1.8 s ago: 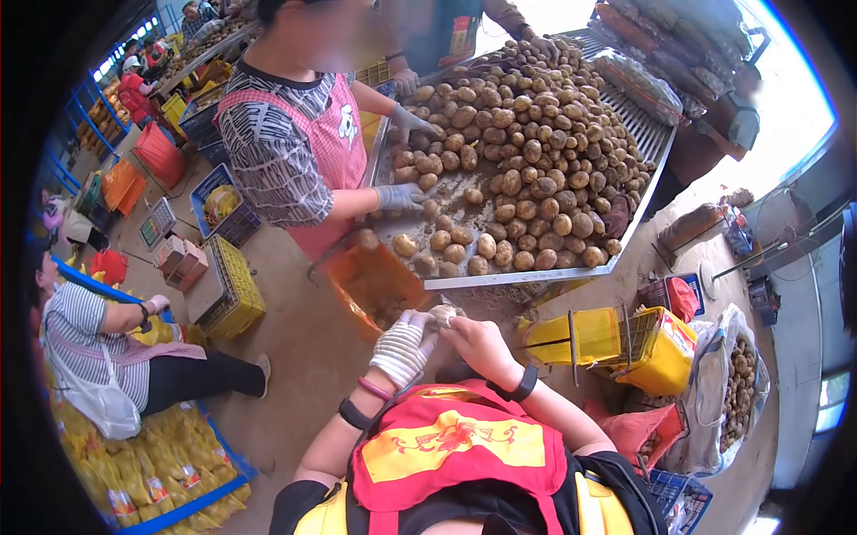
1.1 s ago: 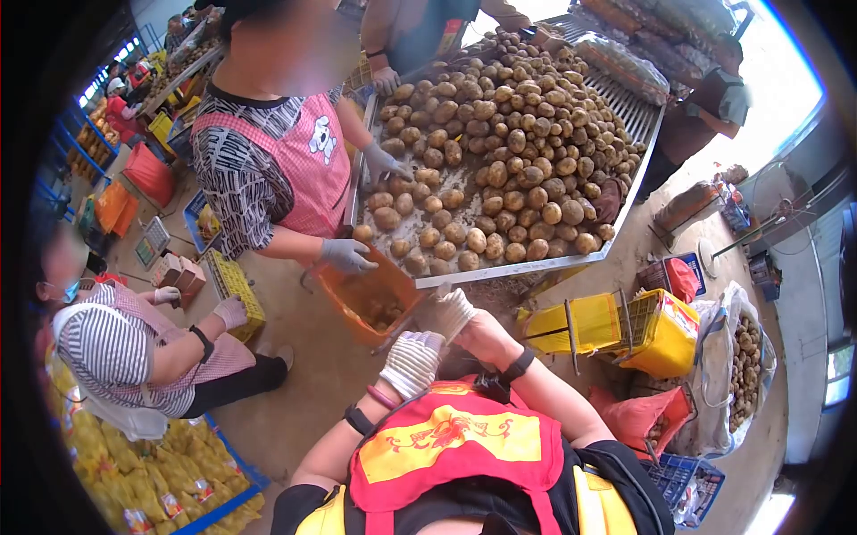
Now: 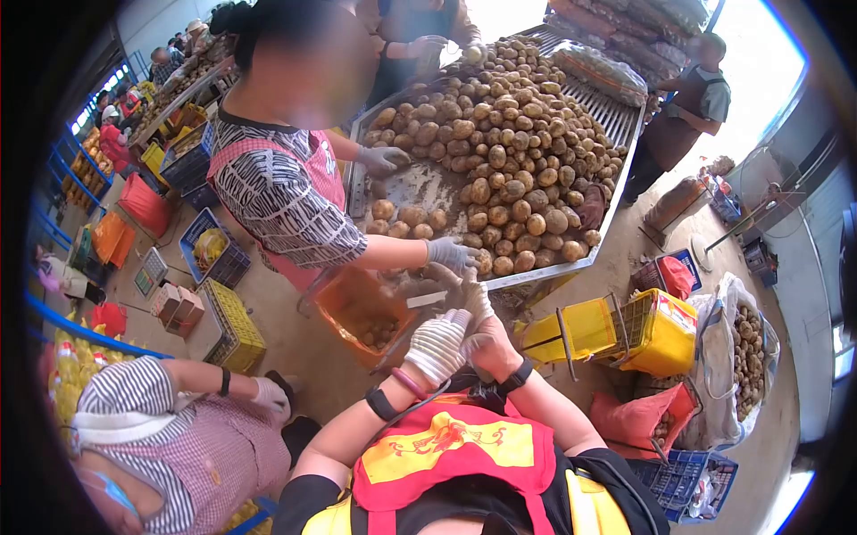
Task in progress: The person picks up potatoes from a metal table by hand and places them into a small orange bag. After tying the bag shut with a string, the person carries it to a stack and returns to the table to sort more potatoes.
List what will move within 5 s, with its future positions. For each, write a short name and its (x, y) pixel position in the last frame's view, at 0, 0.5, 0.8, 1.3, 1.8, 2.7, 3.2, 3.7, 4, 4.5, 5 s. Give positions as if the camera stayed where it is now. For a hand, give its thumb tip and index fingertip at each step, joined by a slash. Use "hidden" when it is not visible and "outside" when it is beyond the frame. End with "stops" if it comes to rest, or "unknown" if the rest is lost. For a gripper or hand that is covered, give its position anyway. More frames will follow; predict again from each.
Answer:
left hand: (482, 341)/(468, 324) (488, 341)/(483, 337) (487, 349)/(477, 346) (446, 321)/(441, 317) (446, 336)/(439, 337) (448, 367)/(433, 370) (444, 339)/(425, 330) (449, 349)/(453, 352) (457, 362)/(453, 360) (483, 350)/(476, 350) (498, 351)/(484, 342)
right hand: (476, 284)/(443, 275) (470, 289)/(461, 273) (465, 272)/(426, 281) (470, 256)/(460, 240) (436, 297)/(419, 274) (398, 288)/(400, 262) (413, 301)/(426, 248) (430, 341)/(422, 299) (448, 351)/(437, 304) (454, 351)/(442, 306) (477, 292)/(492, 283)

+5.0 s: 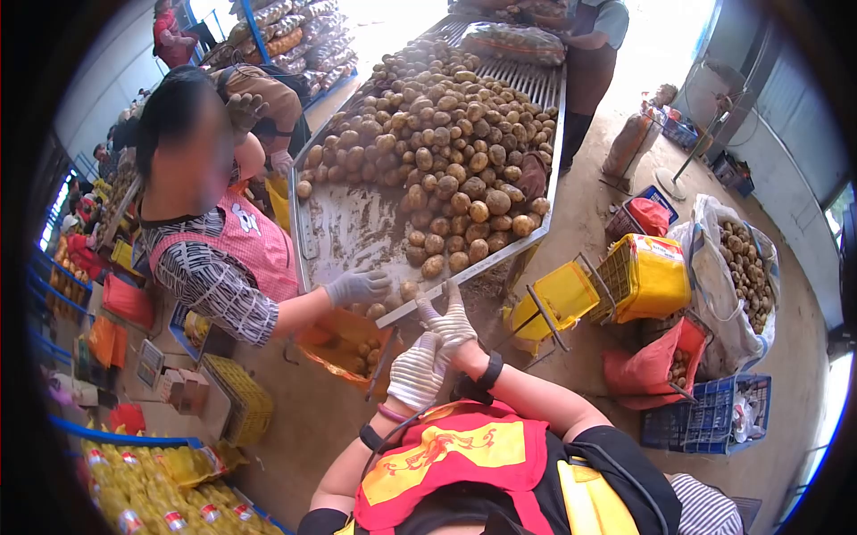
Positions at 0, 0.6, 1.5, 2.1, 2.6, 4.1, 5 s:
round muddy potato: hidden (498, 223) (512, 175) (470, 167) (440, 201) (422, 232) (564, 289)
large oval potato: hidden hidden hidden hidden hidden (423, 263) (398, 260)
left hand: (453, 349)/(438, 344) (475, 356)/(454, 352) (471, 256)/(464, 262) (479, 192)/(459, 188) (431, 198)/(435, 203) (412, 240)/(423, 243) (401, 251)/(395, 248)
right hand: (420, 299)/(439, 284) (491, 274)/(445, 276) (500, 212)/(496, 184) (478, 190)/(456, 195) (453, 222)/(435, 219) (431, 236)/(413, 252) (572, 279)/(566, 287)

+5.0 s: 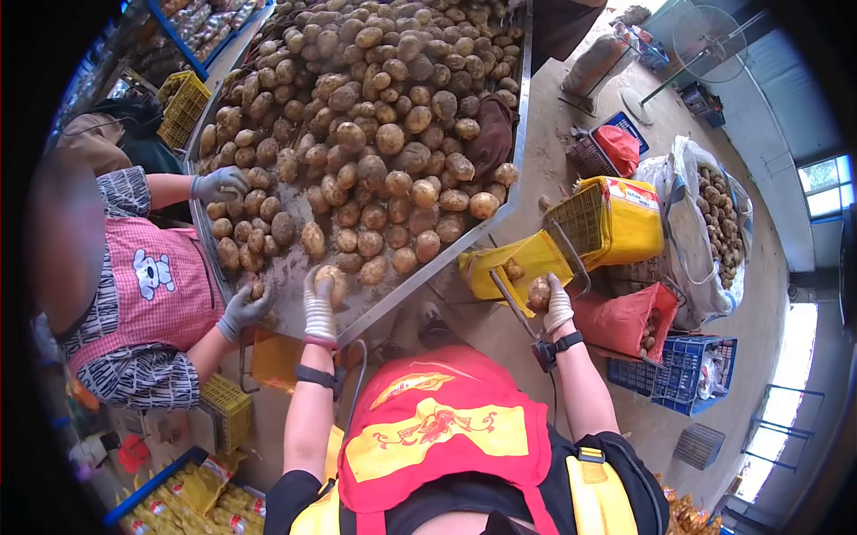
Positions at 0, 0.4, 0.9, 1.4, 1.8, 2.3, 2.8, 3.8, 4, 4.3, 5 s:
large oval potato: (328, 285) (380, 284) (450, 294) hidden hidden hidden hidden hidden hidden hidden hidden
small round potato: hidden hidden (374, 269) (377, 270) (366, 276) (358, 316) (357, 292) hidden hidden hidden hidden
lumpy muddy potato: hidden hidden hidden hidden (390, 186) (382, 195) (389, 253) hidden hidden hidden hidden
oval tan potato: hidden hidden hidden hidden hidden hidden hidden hidden hidden (362, 245) (413, 307)
left hand: (328, 275)/(321, 265) (357, 267)/(387, 262) (397, 268)/(400, 265) (388, 293)/(374, 269) (347, 289)/(354, 279) (342, 286)/(358, 285) (356, 268)/(349, 253) (363, 303)/(327, 279) (354, 314)/(325, 294) (348, 311)/(323, 296) (389, 309)/(366, 267)
right hand: (548, 273)/(539, 278) (477, 264)/(464, 254) (467, 264)/(441, 280) (436, 219)/(443, 183) (371, 282)/(370, 252) (382, 209)/(388, 183) (409, 233)/(375, 246) (399, 222)/(407, 194) (383, 238)/(384, 202) (362, 261)/(362, 227) (399, 275)/(382, 280)

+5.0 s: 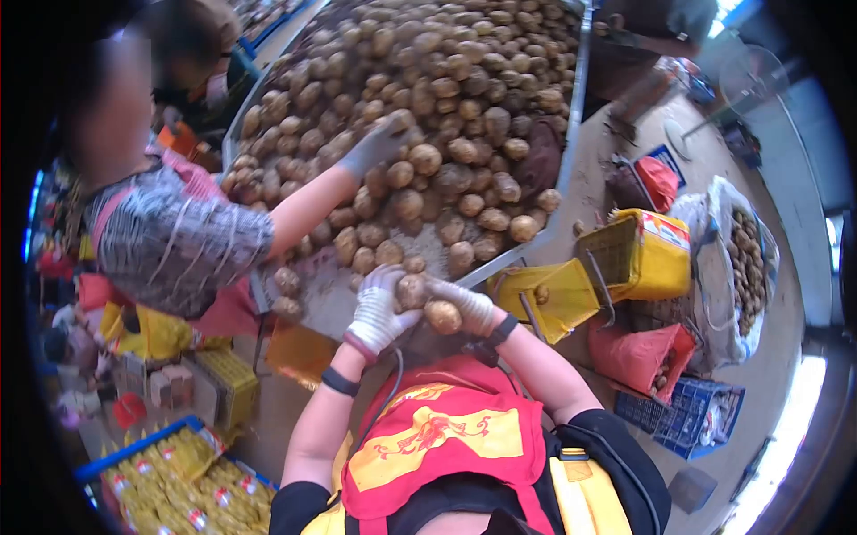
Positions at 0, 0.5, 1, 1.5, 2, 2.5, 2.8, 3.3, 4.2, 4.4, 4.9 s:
oval tan potato: (442, 317) (725, 279) hidden hidden hidden hidden hidden hidden hidden hidden hidden
pale oval potato: (411, 290) (422, 303) (456, 265) (381, 304) (402, 314) (566, 302) hidden hidden hidden hidden hidden
large brown potato: hidden hidden hidden hidden hidden hidden hidden hidden (331, 249) (328, 254) (355, 275)
left hand: (418, 315)/(401, 272) (433, 322)/(429, 290) (480, 282)/(451, 230) (380, 291)/(380, 280) (384, 291)/(400, 286) (360, 252)/(337, 236) (371, 300)/(350, 277) (316, 296)/(299, 278) (340, 262)/(326, 231) (338, 264)/(327, 235) (336, 262)/(351, 253)
right hand: (433, 285)/(415, 286) (743, 283)/(731, 257) (484, 243)/(449, 245) (395, 269)/(365, 293) (409, 286)/(385, 309) (551, 300)/(572, 285) (433, 272)/(429, 245) (334, 244)/(325, 228) (368, 297)/(360, 276) (357, 277)/(352, 269) (374, 266)/(354, 270)

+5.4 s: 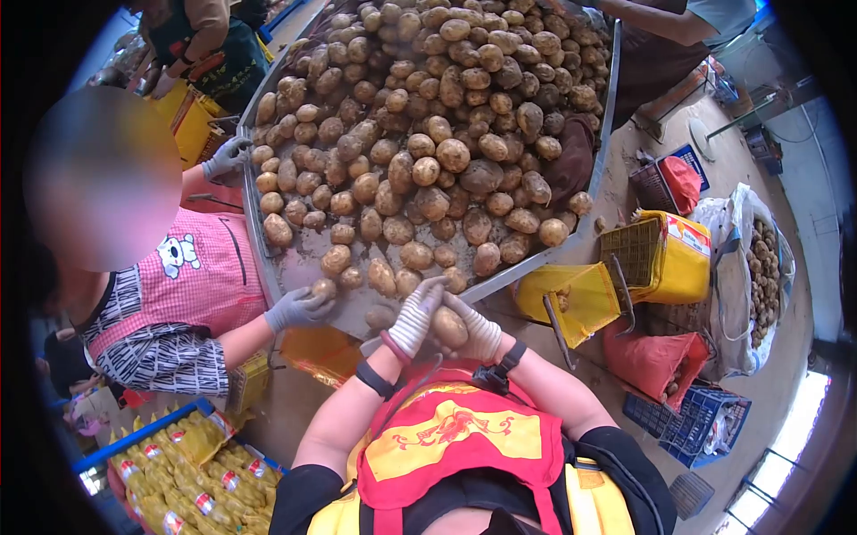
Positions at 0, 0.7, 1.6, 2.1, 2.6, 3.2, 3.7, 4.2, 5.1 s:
oblong tan potato: hidden hidden (385, 326) (373, 337) (364, 323) hidden hidden hidden hidden
round brown potato: hidden (420, 302) (417, 300) (408, 289) (372, 301) (417, 322) (370, 317) (421, 331) (540, 354)
smooth tan potato: hidden hidden hidden hidden hidden (302, 258) (322, 280) (394, 309) (512, 337)
oval tan potato: hidden (281, 262) (281, 262) (281, 262) (281, 262) (281, 262) (281, 262) (277, 228) (541, 319)
left hand: (437, 287)/(443, 277) (387, 316)/(371, 292) (389, 316)/(382, 307) (353, 313)/(371, 309) (343, 309)/(355, 303) (319, 255)/(287, 234) (303, 273)/(314, 266) (285, 226)/(282, 216) (451, 347)/(440, 303)
right hand: (455, 292)/(434, 318) (420, 273)/(419, 243) (416, 300)/(427, 296) (416, 275)/(399, 284) (366, 313)/(371, 271) (407, 294)/(398, 307) (354, 284)/(346, 278) (408, 291)/(395, 307) (570, 311)/(525, 310)

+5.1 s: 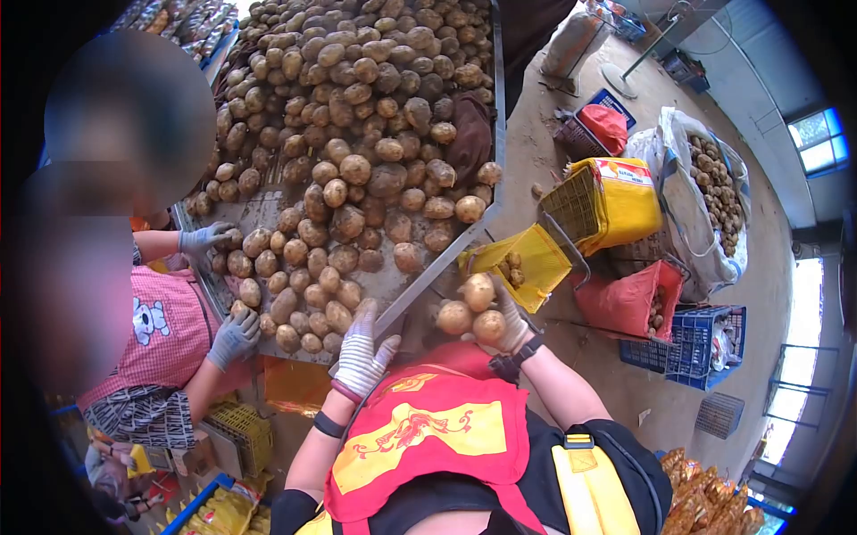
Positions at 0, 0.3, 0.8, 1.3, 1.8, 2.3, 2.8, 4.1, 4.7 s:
dark brown cloth: (469, 136) (469, 136) (469, 136) (469, 136) (472, 117) (456, 77) (446, 78) stops
round brown potato: (490, 325) (533, 284) hidden hidden hidden hidden hidden hidden hidden
oval tan potato: (478, 292) (535, 259) hidden hidden hidden hidden hidden hidden hidden
left hand: (397, 342)/(374, 305) (386, 338)/(376, 314) (361, 360)/(350, 342) (379, 356)/(367, 339) (364, 381)/(352, 367) (364, 375)/(352, 361) (332, 368)/(296, 363) (320, 387)/(305, 384) (307, 376)/(306, 375)
right hand: (501, 275)/(459, 288) (542, 257)/(534, 256) (418, 241)/(430, 209) (453, 186)/(471, 156) (479, 91)/(480, 92) (424, 115)/(425, 96) (363, 312)/(345, 291) (290, 267)/(278, 247) (351, 300)/(339, 278)

